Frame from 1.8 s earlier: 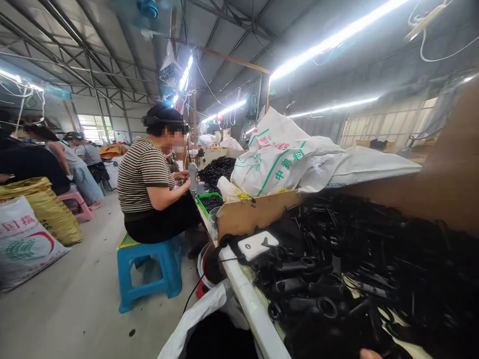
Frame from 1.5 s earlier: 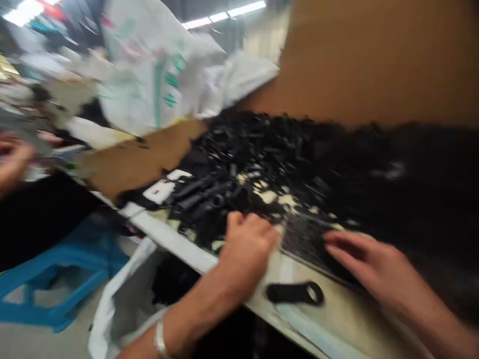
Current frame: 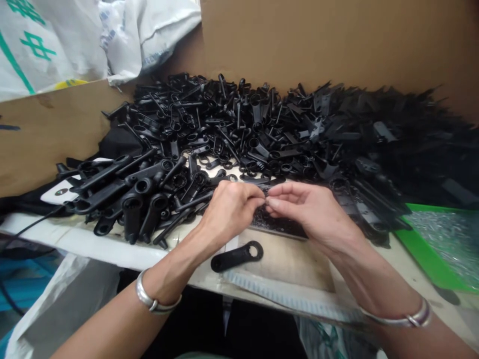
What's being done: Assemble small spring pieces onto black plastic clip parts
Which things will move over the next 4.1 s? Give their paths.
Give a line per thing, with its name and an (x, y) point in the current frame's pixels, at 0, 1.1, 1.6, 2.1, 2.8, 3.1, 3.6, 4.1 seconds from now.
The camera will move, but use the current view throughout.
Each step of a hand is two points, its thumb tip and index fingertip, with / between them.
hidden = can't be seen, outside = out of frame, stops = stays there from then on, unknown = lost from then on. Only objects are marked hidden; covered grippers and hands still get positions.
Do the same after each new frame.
tiny metal spring piece: (266, 198) hidden hidden hidden (266, 249) (260, 249) stops
left hand: (261, 199)/(267, 204) (243, 216)/(243, 212) (239, 225)/(233, 223) (249, 236)/(242, 228) (277, 257)/(263, 246) (273, 257)/(261, 248) (271, 258)/(262, 250) (262, 253)/(266, 249)
right hand: (267, 201)/(268, 194) (299, 213)/(297, 220) unknown

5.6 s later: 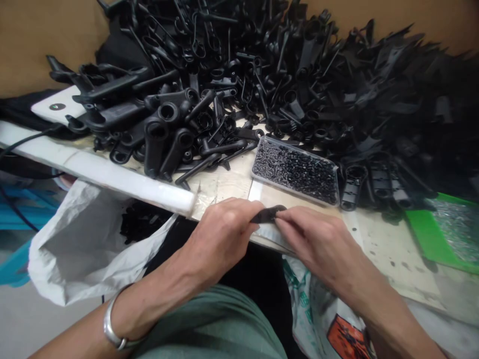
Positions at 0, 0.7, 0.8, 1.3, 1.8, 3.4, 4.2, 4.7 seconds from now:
black plastic clip part with ring end: (266, 214) (264, 214) (263, 214) (264, 213) (265, 209) (284, 212) (476, 210) (360, 187)
left hand: (253, 222)/(265, 220) (253, 221)/(268, 215) (251, 221)/(267, 209) (253, 222)/(267, 214) (250, 219)/(271, 224) (250, 230)/(293, 222) (223, 203)/(256, 183) (178, 185)/(187, 170)
right hand: (281, 221)/(278, 229) (292, 224)/(285, 234) (297, 225)/(284, 234) (292, 216)/(299, 229) (286, 216)/(292, 229) (311, 208)/(298, 194) outside/(454, 163) (363, 156)/(341, 152)

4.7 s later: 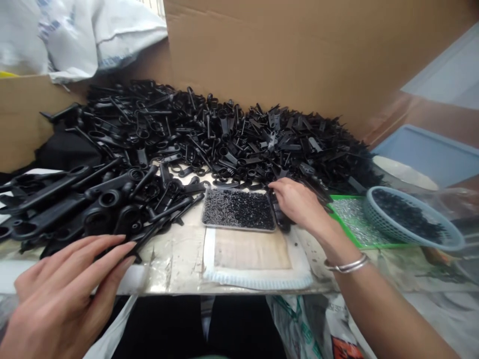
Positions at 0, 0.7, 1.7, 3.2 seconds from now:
black plastic clip part with ring end: hidden hidden (198, 253) (212, 254)
left hand: (124, 267)/(132, 249) (134, 250)/(142, 244) (180, 260)/(199, 247) (210, 264)/(215, 246)
right hand: (277, 190)/(266, 189) (238, 209)/(233, 203) (243, 213)/(238, 212) (260, 200)/(253, 200)

